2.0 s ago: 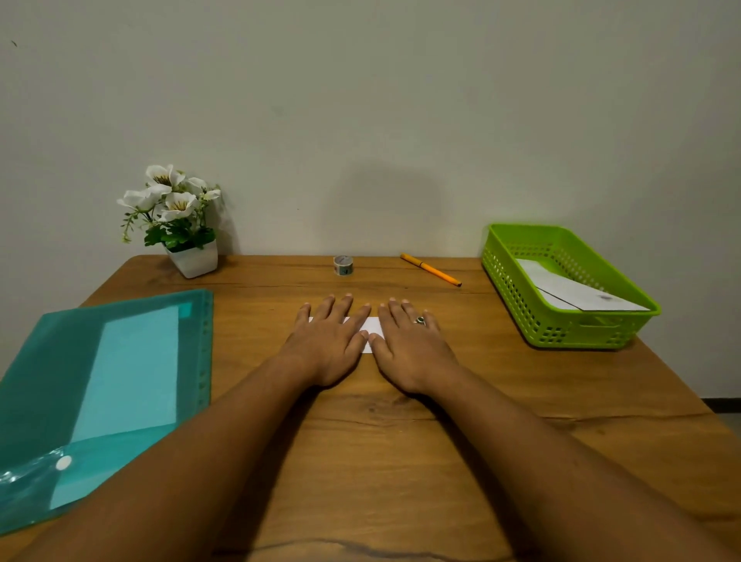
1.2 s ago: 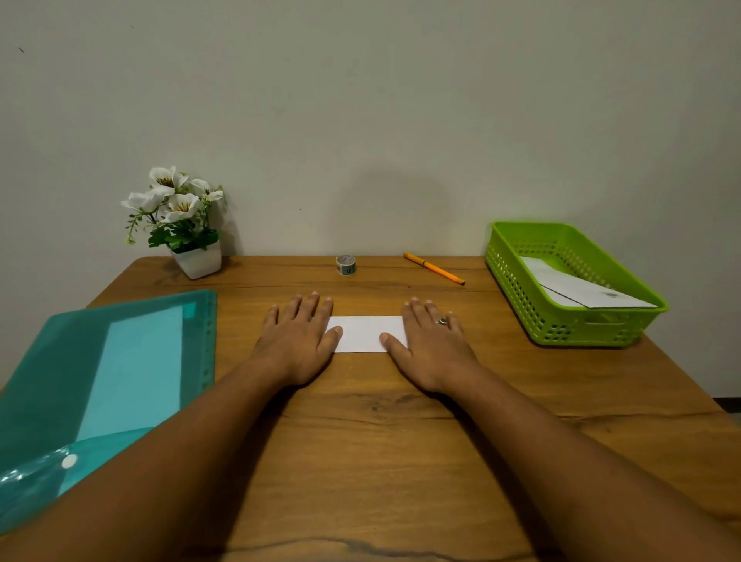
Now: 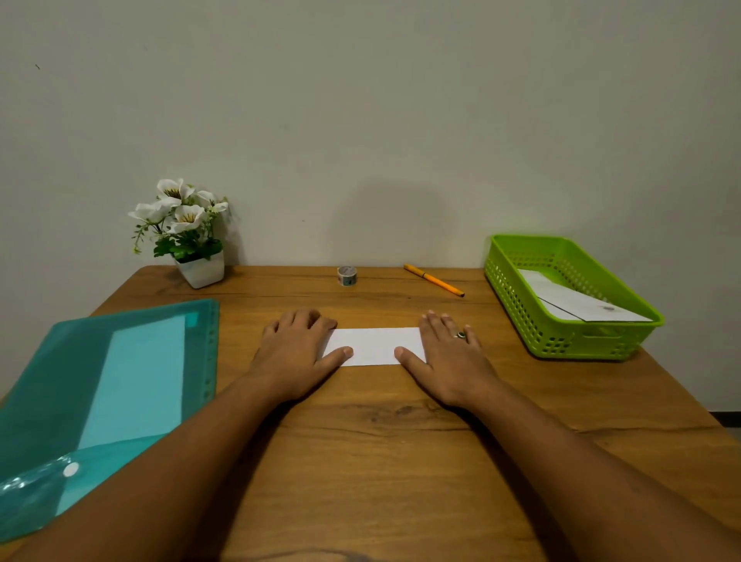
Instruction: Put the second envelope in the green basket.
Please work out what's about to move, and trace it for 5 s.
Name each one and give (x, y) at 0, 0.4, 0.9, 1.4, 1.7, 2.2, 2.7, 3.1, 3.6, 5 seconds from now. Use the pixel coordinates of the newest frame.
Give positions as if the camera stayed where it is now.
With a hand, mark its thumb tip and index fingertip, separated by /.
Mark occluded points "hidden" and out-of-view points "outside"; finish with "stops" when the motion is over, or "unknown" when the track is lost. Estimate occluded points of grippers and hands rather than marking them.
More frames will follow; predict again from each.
folded white paper: (375, 346) (376, 359) (383, 328) (366, 290) (338, 253) (398, 269) (386, 267) (374, 278) (347, 271) (385, 342)
left hand: (351, 344)/(336, 316) (352, 364)/(323, 339) (342, 294)/(346, 296) (368, 207)/(367, 223) (310, 157)/(311, 177) (269, 229)/(270, 212) (357, 232)/(352, 230) (366, 204)/(367, 211) (293, 199)/(304, 209) (356, 337)/(363, 310)
right hand: (400, 345)/(424, 313) (391, 361)/(423, 320) (404, 340)/(432, 293) (373, 229)/(362, 241) (403, 274)/(400, 293) (443, 213)/(436, 215) (399, 217)/(397, 210) (379, 221)/(363, 227) (421, 294)/(413, 302) (364, 346)/(369, 314)

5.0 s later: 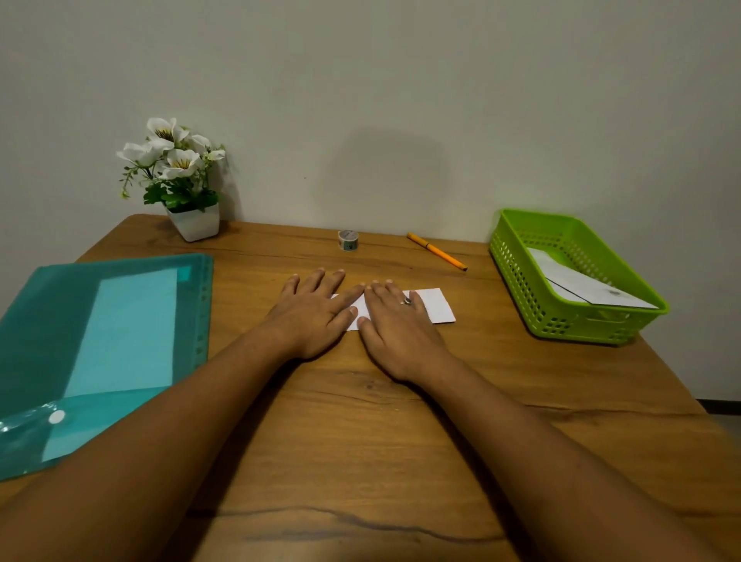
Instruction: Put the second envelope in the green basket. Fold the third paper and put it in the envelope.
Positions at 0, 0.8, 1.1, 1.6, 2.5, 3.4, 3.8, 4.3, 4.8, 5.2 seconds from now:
long white envelope: (120, 345) (120, 345) (120, 345) (120, 345) (94, 354) (96, 391) outside (265, 218) (331, 264) (308, 273)
teal plastic document folder: (102, 353) (102, 353) (102, 353) (47, 366) (37, 385) (56, 377) (51, 407) (70, 366) stops
left hand: (355, 304)/(364, 277) (341, 302)/(328, 271) (315, 307)/(309, 286) (73, 381)/(67, 396) (36, 444)/(66, 406) (50, 446)/(61, 397) (53, 463)/(71, 415) (134, 250)/(148, 204) (323, 289)/(306, 263) (333, 284)/(308, 252)
right hand: (363, 313)/(370, 281) (415, 311)/(439, 281) (353, 335)/(368, 291) (74, 398)/(110, 404) (66, 432)/(77, 426) (91, 435)/(86, 422) outside (303, 198)/(280, 182) (400, 273)/(389, 277) (353, 294)/(364, 276)

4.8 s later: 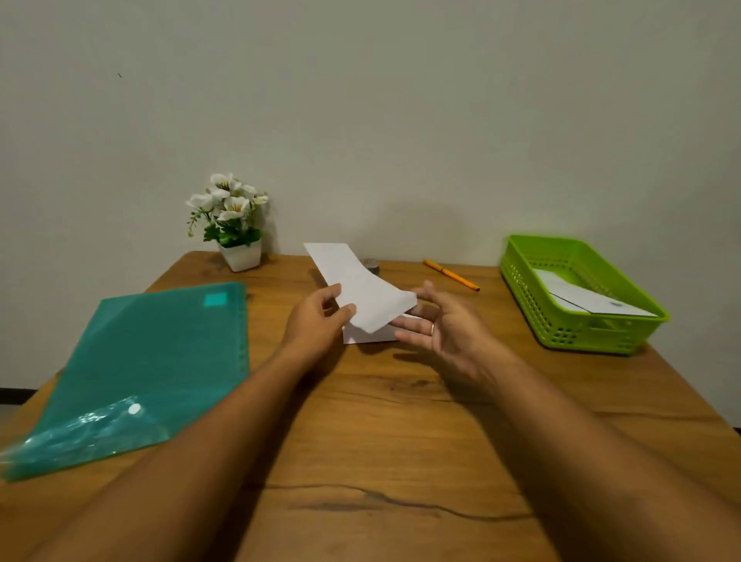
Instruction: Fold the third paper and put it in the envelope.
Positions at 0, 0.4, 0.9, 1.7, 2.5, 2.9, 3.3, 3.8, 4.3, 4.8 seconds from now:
folded white paper: (399, 328) (399, 328) (403, 323) (432, 352) (435, 354) (435, 354) (436, 342) (433, 336) (434, 346) (406, 353)
long white envelope: (357, 286) (337, 295) (331, 288) stops
left hand: (351, 306)/(335, 285) (359, 302)/(337, 276) (354, 306)/(355, 306) (362, 316)/(358, 316) (362, 318)/(358, 318) (362, 319)/(359, 318) (362, 318)/(359, 315) (359, 313)/(358, 308) (352, 317)/(361, 306) (360, 317)/(369, 308)
right hand: (416, 289)/(407, 294) (376, 311)/(385, 295) (392, 330)/(395, 300) (405, 357)/(427, 332) (407, 354)/(424, 325) (409, 354)/(426, 324) (423, 320)/(430, 314) (419, 306)/(430, 309) (423, 300)/(419, 312) (398, 303)/(394, 321)

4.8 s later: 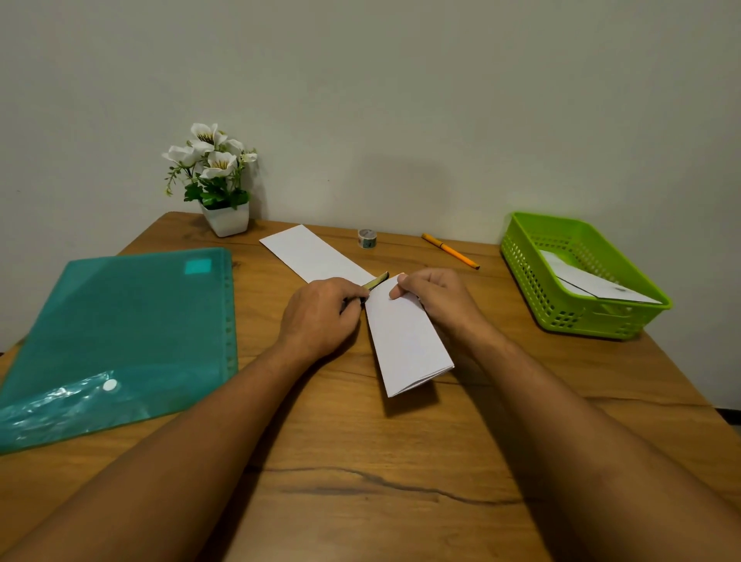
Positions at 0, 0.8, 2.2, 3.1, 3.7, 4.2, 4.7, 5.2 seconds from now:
folded white paper: (406, 333) (394, 323) (384, 309) hidden hidden hidden hidden hidden
long white envelope: (322, 264) (328, 263) (339, 264) (342, 266) (376, 236) (413, 128) (402, 225) (402, 229)
left hand: (357, 292)/(366, 282) (363, 301)/(373, 289) (364, 308)/(379, 293) (369, 309)/(386, 294) (356, 257)/(345, 198) (388, 114)/(391, 108) (371, 188)/(361, 162) (392, 151)/(398, 131)
right hand: (400, 279)/(393, 298) (394, 310)/(396, 298) (390, 310)/(403, 284) (398, 298)/(397, 297) (415, 208)/(408, 213) (447, 86)/(458, 67) (427, 191)/(434, 173) (422, 146)/(421, 144)

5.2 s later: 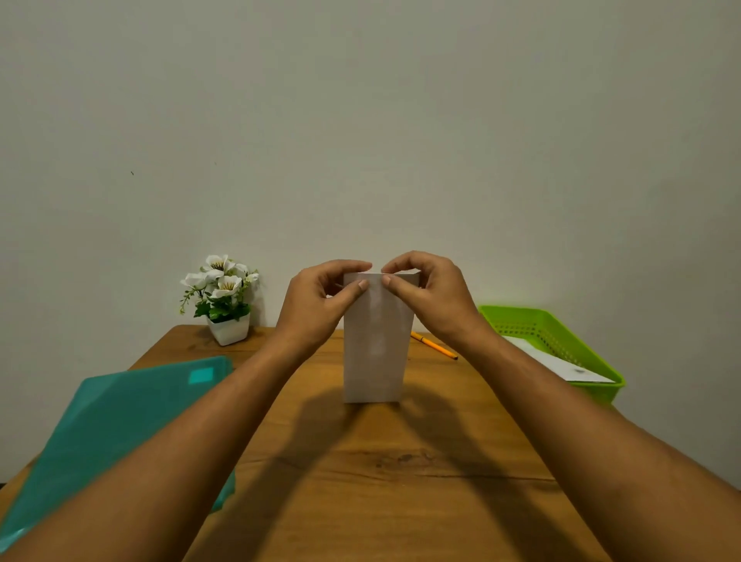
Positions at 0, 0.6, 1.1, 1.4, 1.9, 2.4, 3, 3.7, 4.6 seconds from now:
long white envelope: (376, 336) (383, 390) (399, 437) (399, 440) (396, 441) (393, 446) stops
left hand: (363, 279)/(367, 264) (320, 323)/(328, 337) (329, 401)/(317, 404) (328, 398)/(332, 394) (329, 398)/(329, 399) (321, 413)/(321, 412) (344, 399)/(336, 401) (327, 420)/(320, 412) (327, 420)/(321, 411)
right hand: (386, 273)/(385, 271) (393, 369)/(393, 358) (393, 400)/(382, 395) (357, 396)/(340, 389) (359, 395)/(339, 385) (345, 397)/(335, 394) (361, 388)/(344, 382) (349, 401)/(332, 398) (342, 395)/(335, 396)

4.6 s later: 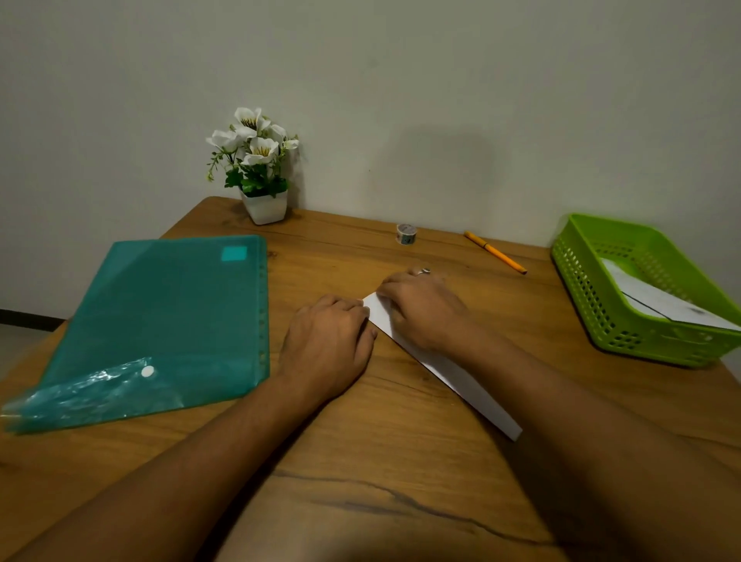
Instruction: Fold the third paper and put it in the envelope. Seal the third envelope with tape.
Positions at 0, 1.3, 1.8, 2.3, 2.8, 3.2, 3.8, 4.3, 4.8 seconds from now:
long white envelope: (441, 359) (431, 319) (430, 310) stops
small patterned tape roll: (406, 234) (406, 234) (406, 234) (411, 236) (428, 262) (433, 293) (444, 306) stops
left hand: (371, 323)/(364, 312) (373, 321)/(368, 299) (397, 301)/(385, 288) (415, 244)/(414, 228) (441, 266)/(424, 267) (438, 301)/(436, 291) (441, 311)/(444, 303) stops
right hand: (389, 297)/(381, 297) (399, 329)/(387, 301) (461, 313)/(468, 283) (459, 307)/(464, 275) (458, 309)/(464, 275) (466, 307)/(474, 300) (460, 305)/(455, 294) (459, 308)/(453, 301) (461, 309)/(456, 307)

